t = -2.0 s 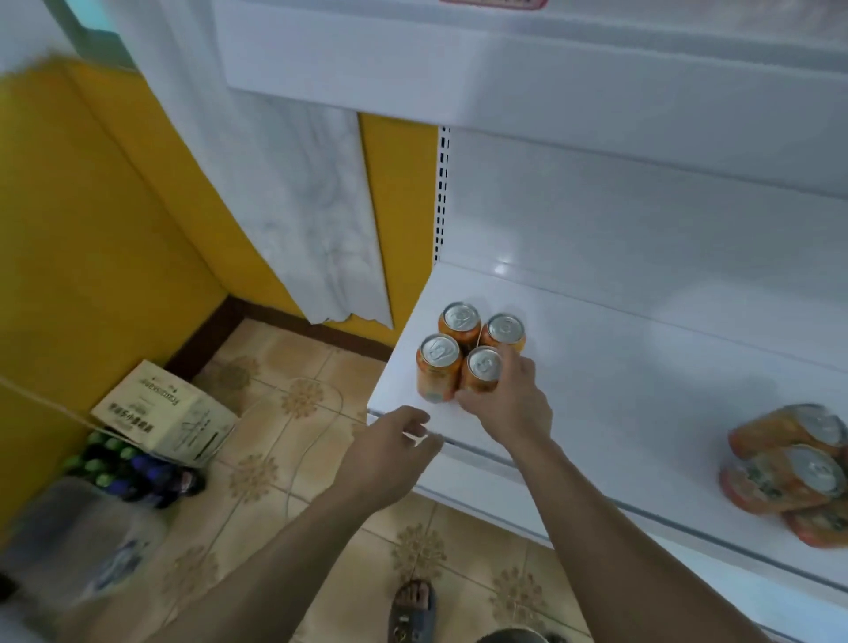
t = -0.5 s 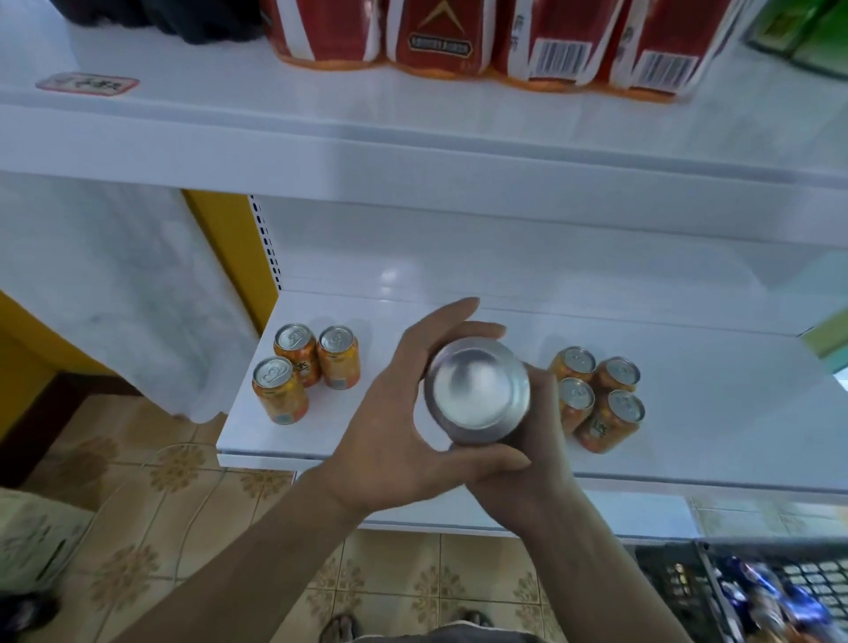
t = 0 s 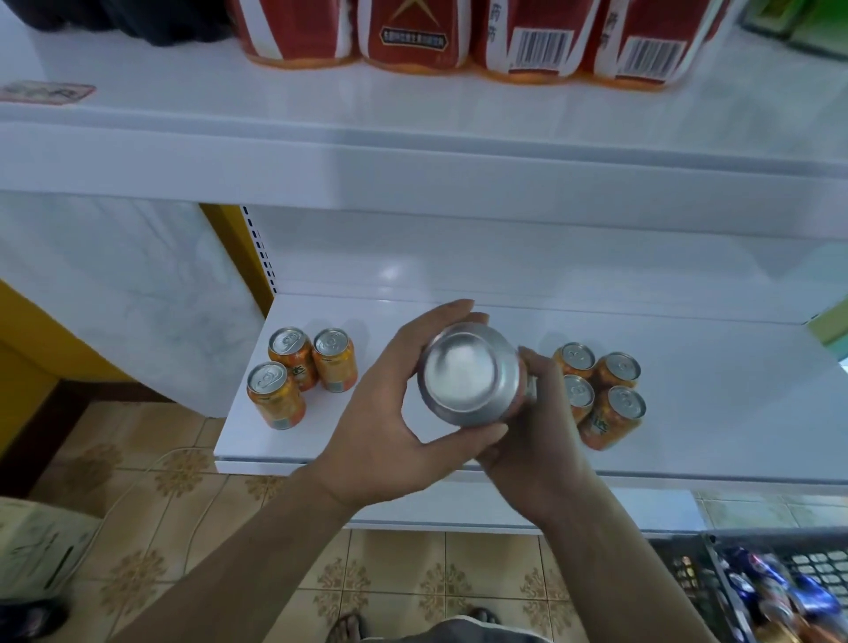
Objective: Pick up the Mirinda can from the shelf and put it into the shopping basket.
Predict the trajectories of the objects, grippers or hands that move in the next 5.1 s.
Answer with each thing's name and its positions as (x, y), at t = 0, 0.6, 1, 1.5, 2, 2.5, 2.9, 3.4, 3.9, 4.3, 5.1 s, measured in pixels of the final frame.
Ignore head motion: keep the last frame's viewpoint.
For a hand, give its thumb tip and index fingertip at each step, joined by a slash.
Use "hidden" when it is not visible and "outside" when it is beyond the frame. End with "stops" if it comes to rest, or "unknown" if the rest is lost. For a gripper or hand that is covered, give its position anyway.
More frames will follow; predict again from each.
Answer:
orange Mirinda can: (470, 375) (472, 350) (488, 354) (499, 365) (504, 381) (513, 387) (519, 373) stops
orange Mirinda can: (335, 359) (335, 359) (335, 359) (335, 359) (335, 359) (335, 359) (335, 359) (357, 364) (427, 381) (469, 394) (464, 360)
left hand: (496, 412)/(459, 298) (436, 334)/(443, 312) (467, 331)/(458, 314) (496, 421)/(473, 342) (484, 421)/(465, 382) (449, 406)/(433, 388) (342, 405)/(326, 390) (347, 432)/(328, 390) (459, 430)/(425, 347) (484, 433)/(431, 316) (454, 350)/(415, 286)
right hand: (502, 353)/(451, 378) (488, 354)/(508, 304) (509, 361)/(525, 315) (509, 340)/(539, 341) (496, 381)/(520, 348) (510, 365)/(521, 340) (333, 369)/(357, 314) (333, 374)/(360, 330) (376, 423)/(411, 322) (503, 365)/(461, 369) (482, 405)/(499, 335)

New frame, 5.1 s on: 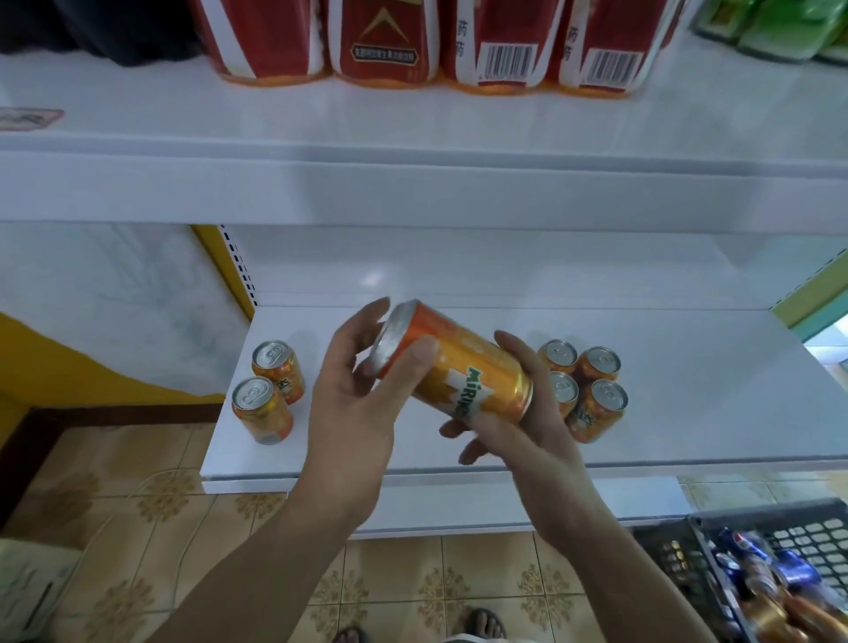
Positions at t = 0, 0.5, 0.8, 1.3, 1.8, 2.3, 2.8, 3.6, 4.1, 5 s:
orange Mirinda can: (450, 365) (456, 382) (470, 390) (464, 412) (493, 425) (504, 411) (488, 423) stops
orange Mirinda can: (262, 410) (262, 410) (262, 410) (262, 410) (262, 410) (262, 410) (262, 410) (268, 404) (402, 382) (464, 392)
left hand: (440, 356)/(399, 295) (421, 360)/(419, 323) (423, 366)/(435, 333) (461, 394)/(441, 348) (483, 456)/(472, 396) (466, 431)/(455, 408) (329, 451)/(316, 438) (259, 464)/(228, 421) (414, 414)/(378, 351) (485, 459)/(409, 321)
right hand: (471, 408)/(483, 338) (470, 407)/(498, 345) (475, 409)/(506, 340) (502, 378)/(473, 401) (505, 396)/(509, 407) (488, 409)/(523, 373) (332, 402)/(358, 371) (230, 427)/(271, 371) (331, 443)/(376, 341) (460, 370)/(411, 386)

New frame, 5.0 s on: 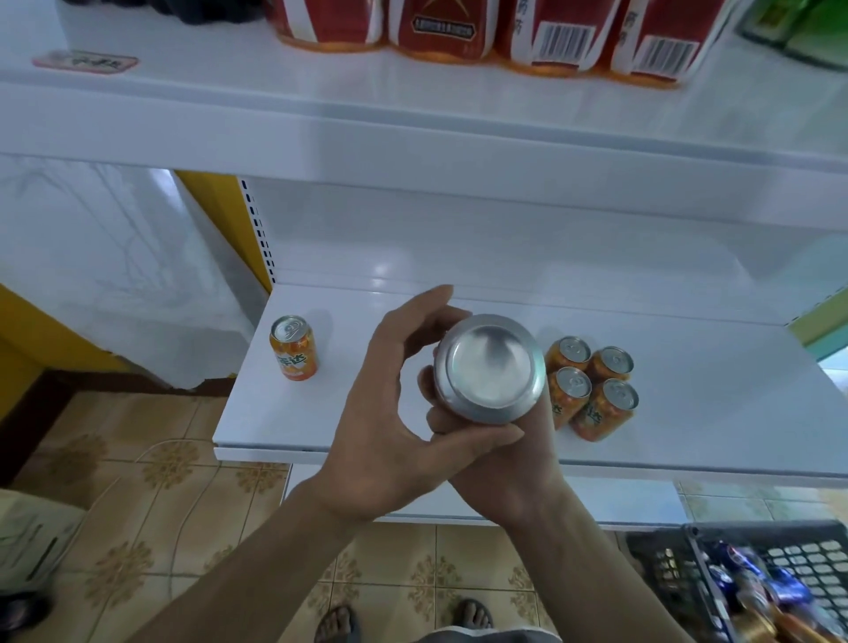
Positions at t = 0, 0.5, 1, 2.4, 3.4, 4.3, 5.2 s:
orange Mirinda can: (489, 370) (448, 349) (449, 346) (447, 370) (459, 381) stops
orange Mirinda can: (294, 347) (294, 347) (294, 347) (294, 347) (294, 347) (316, 365) (473, 358)
left hand: (510, 432)/(448, 291) (446, 366)/(419, 294) (402, 332)/(408, 297) (423, 347)/(418, 319) (355, 381)/(343, 370) (326, 409)/(290, 356) (475, 398)/(424, 301)
right hand: (483, 351)/(437, 361) (504, 323)/(474, 330) (461, 353)/(485, 312) (485, 338)/(462, 378) (425, 343)/(442, 310) (280, 382)/(322, 326) (509, 326)/(503, 300)

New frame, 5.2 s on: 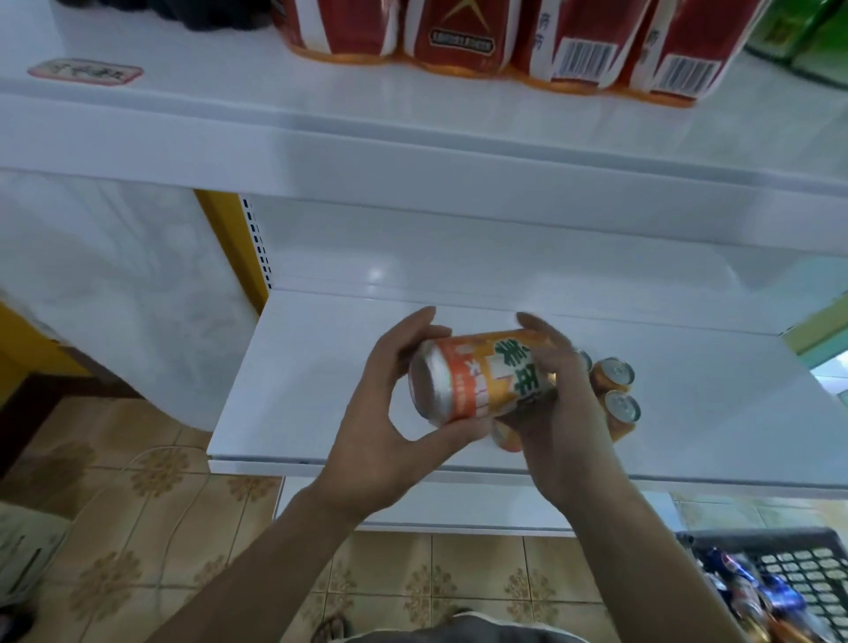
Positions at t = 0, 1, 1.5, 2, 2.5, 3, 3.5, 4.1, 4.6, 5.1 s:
orange Mirinda can: (482, 377) (461, 355) (456, 355) (471, 369) (482, 352) (480, 365) (508, 383) (754, 558) outside outside
left hand: (486, 420)/(434, 319) (479, 391)/(449, 292) (424, 350)/(401, 289) (436, 346)/(436, 308) (459, 379)/(443, 311) (452, 381)/(444, 320) (478, 422)/(453, 348) (782, 596)/(736, 491) outside outside
right hand: (521, 344)/(513, 316) (503, 329)/(445, 340) (500, 337)/(490, 312) (512, 332)/(498, 316) (519, 334)/(458, 372) (498, 351)/(445, 396) (505, 349)/(462, 356) (767, 538)/(706, 550) outside outside

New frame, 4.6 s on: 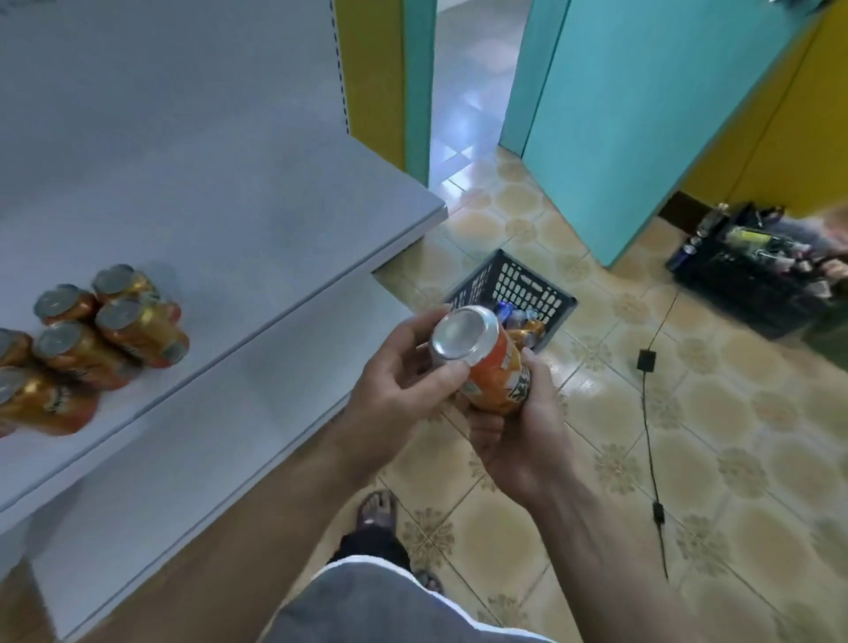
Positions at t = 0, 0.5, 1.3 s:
orange Mirinda can: (481, 359) (563, 311) (498, 355)
left hand: (461, 369)/(456, 313) (530, 306)/(524, 303) (514, 348)/(509, 352)
right hand: (514, 345)/(466, 367) (584, 297)/(570, 325) (500, 353)/(497, 345)

